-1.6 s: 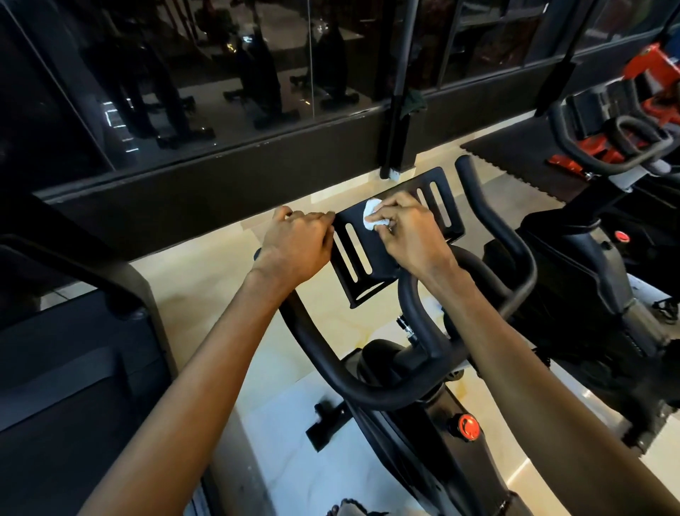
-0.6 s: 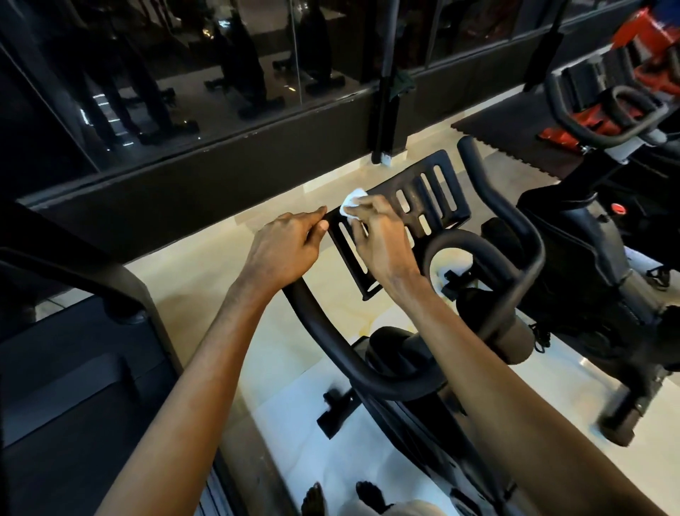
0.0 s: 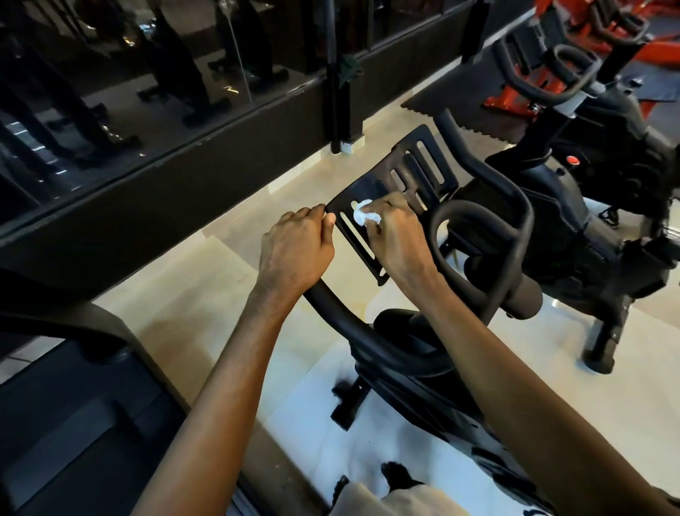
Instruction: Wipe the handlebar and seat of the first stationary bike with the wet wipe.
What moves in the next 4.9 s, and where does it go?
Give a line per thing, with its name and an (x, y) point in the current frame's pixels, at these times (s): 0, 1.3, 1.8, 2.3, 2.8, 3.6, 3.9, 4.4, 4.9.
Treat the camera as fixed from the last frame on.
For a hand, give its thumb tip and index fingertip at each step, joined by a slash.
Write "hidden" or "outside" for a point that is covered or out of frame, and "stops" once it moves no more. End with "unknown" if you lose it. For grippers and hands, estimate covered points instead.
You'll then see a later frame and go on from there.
white wet wipe: (364, 214) (366, 241) (364, 239) (369, 250) (378, 260) (346, 212) (380, 255) (402, 268) (453, 285)
left hand: (324, 215)/(318, 217) (326, 215)/(319, 202) (324, 213)/(322, 195) (320, 213)/(320, 198) (321, 214)/(321, 196) (344, 271)/(328, 257) (390, 302)/(377, 295) (463, 357)/(438, 335) (466, 358)/(439, 334)
right hand: (376, 223)/(362, 219) (370, 253)/(366, 250) (369, 245)/(366, 243) (377, 258)/(371, 253) (384, 268)/(381, 263) (365, 216)/(347, 213) (387, 253)/(380, 255) (412, 266)/(397, 261) (474, 292)/(457, 285)

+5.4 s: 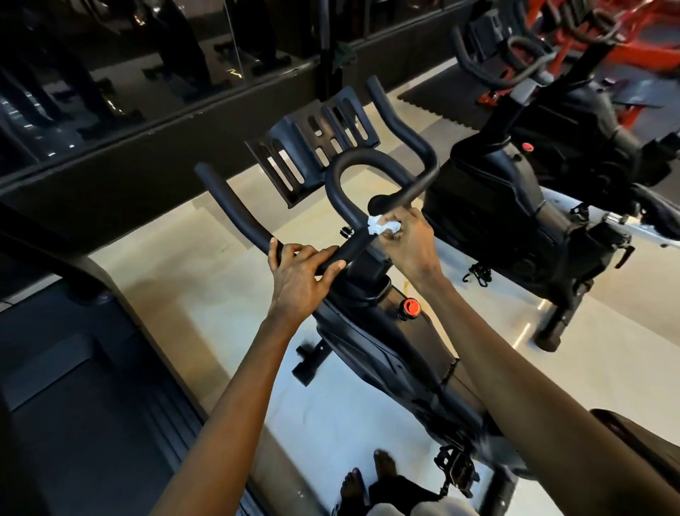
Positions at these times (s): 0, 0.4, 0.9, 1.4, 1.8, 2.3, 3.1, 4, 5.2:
white wet wipe: (380, 226) (390, 210) (415, 216) (459, 238) (637, 265) outside outside outside (656, 461)
left hand: (340, 259)/(332, 249) (349, 256)/(347, 226) (357, 251)/(355, 223) (358, 250)/(355, 228) (434, 241)/(432, 220) (596, 260)/(601, 237) (670, 388)/(676, 377) (620, 417)/(624, 419) (617, 409)/(626, 415)
right hand: (383, 236)/(382, 222) (386, 217)/(388, 212) (421, 224)/(415, 215) (468, 246)/(459, 240) (634, 269)/(627, 267) outside outside outside (656, 460)/(661, 468)

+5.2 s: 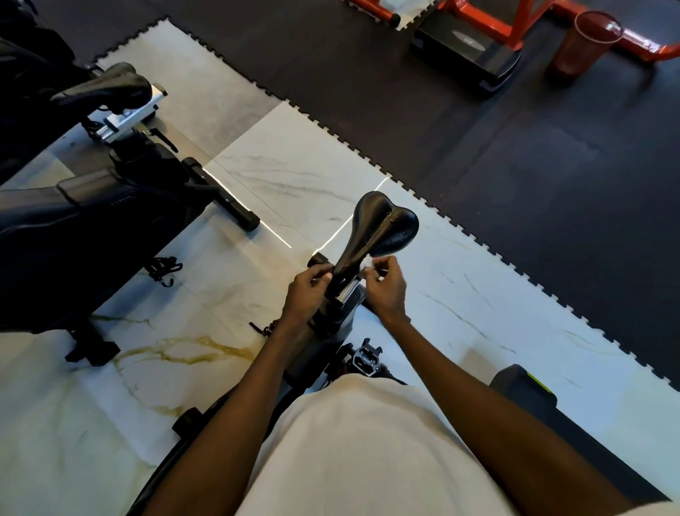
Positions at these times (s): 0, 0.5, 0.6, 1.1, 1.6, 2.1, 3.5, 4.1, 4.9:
white wet wipe: (368, 266) (408, 239) (401, 238) (406, 228) (389, 227) (337, 274) (392, 234) (392, 218) (401, 212)
left hand: (327, 275)/(331, 267) (344, 273)/(341, 256) (344, 274)/(340, 256) (342, 276)/(335, 264) (335, 283)/(328, 277) (305, 301)/(306, 293) (352, 262)/(341, 255) (347, 259)/(339, 262) (347, 258)/(318, 280)
right hand: (367, 266)/(373, 266) (409, 232)/(411, 232) (402, 234)/(402, 234) (407, 232)/(404, 227) (395, 230)/(388, 223) (351, 273)/(339, 262) (396, 237)/(391, 229) (398, 222)/(393, 214) (404, 203)/(398, 205)

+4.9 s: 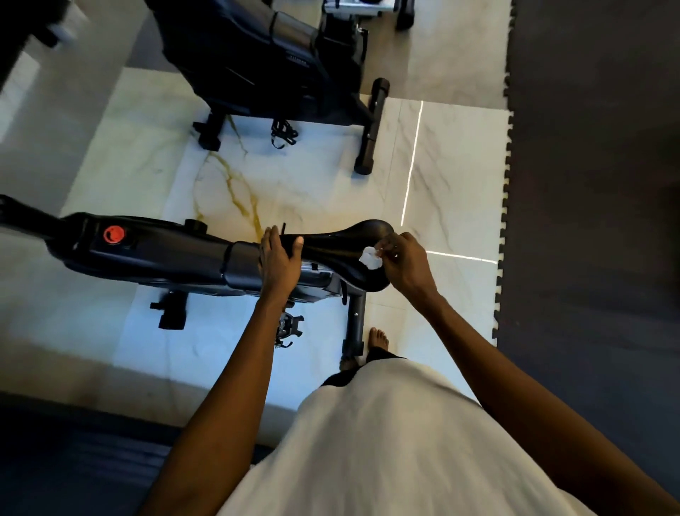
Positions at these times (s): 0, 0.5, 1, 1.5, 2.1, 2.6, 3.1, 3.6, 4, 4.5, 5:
white wet wipe: (371, 257) (369, 280) (383, 249) (370, 244) (347, 241) (370, 219) (386, 240) (369, 227) (372, 227) (295, 241) (290, 234)
left hand: (300, 237)/(273, 227) (298, 251)/(266, 247) (340, 262)/(309, 258) (370, 275)/(340, 272) (365, 273)/(336, 270) (362, 262)/(334, 272) (367, 276)/(350, 283) (363, 271)/(350, 279) (364, 269)/(345, 286) (347, 247)/(333, 272) (343, 250)/(328, 272)
right hand: (382, 255)/(376, 251) (378, 288)/(368, 280) (392, 245)/(384, 240) (384, 245)/(369, 242) (357, 240)/(344, 240) (375, 218)/(365, 217) (398, 237)/(384, 242) (375, 224)/(363, 230) (379, 226)/(365, 231) (303, 236)/(294, 245) (294, 230)/(283, 236)

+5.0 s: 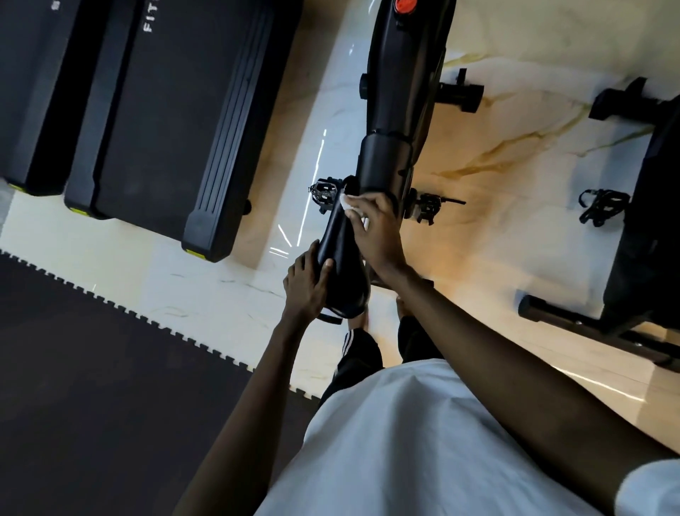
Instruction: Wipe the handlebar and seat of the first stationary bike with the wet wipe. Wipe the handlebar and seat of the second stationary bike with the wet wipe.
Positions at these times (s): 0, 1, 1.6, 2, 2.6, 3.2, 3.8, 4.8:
white wet wipe: (348, 203) (349, 270) (338, 294) (370, 301) outside hidden hidden hidden
left hand: (327, 260)/(316, 242) (295, 281)/(304, 266) (297, 285)/(302, 272) (294, 273)/(294, 253) (401, 141)/(425, 110) unknown
right hand: (352, 207)/(347, 195) (350, 276)/(348, 266) (340, 308)/(342, 293) (373, 309)/(380, 288) outside unknown

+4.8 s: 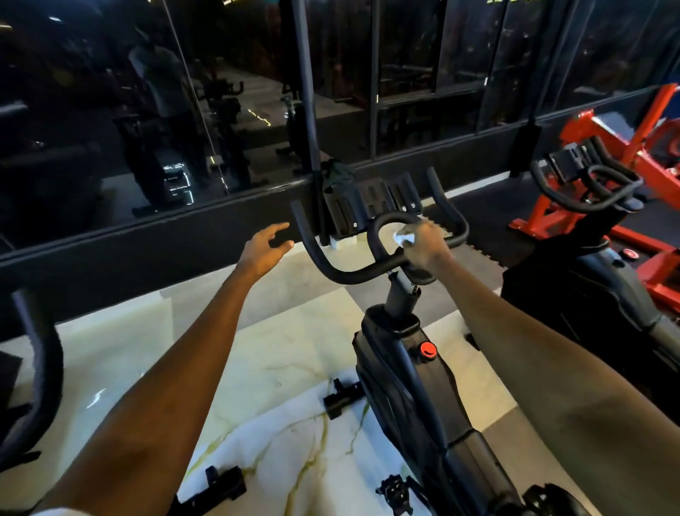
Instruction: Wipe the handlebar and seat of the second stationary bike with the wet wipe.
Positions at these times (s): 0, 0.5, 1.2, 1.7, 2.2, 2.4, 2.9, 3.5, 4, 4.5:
white wet wipe: (404, 238) (380, 262) (358, 270) (358, 269) (354, 271) (340, 269) (324, 262) (311, 238) (304, 214) (296, 213)
left hand: (293, 245)/(290, 225) (319, 262)/(323, 249) (323, 270)/(327, 259) (316, 260)/(323, 250) (314, 254)/(321, 245) (313, 254)/(321, 245) (305, 223)/(314, 209) (291, 201)/(301, 196) (293, 197)/(301, 195) (295, 202)/(303, 199)
right hand: (404, 248)/(399, 238) (380, 270)/(377, 264) (361, 276)/(360, 266) (352, 276)/(356, 267) (347, 282)/(353, 269) (331, 281)/(337, 268) (315, 266)/(324, 259) (306, 239)/(315, 238) (299, 212)/(309, 213) (291, 216)/(298, 211)

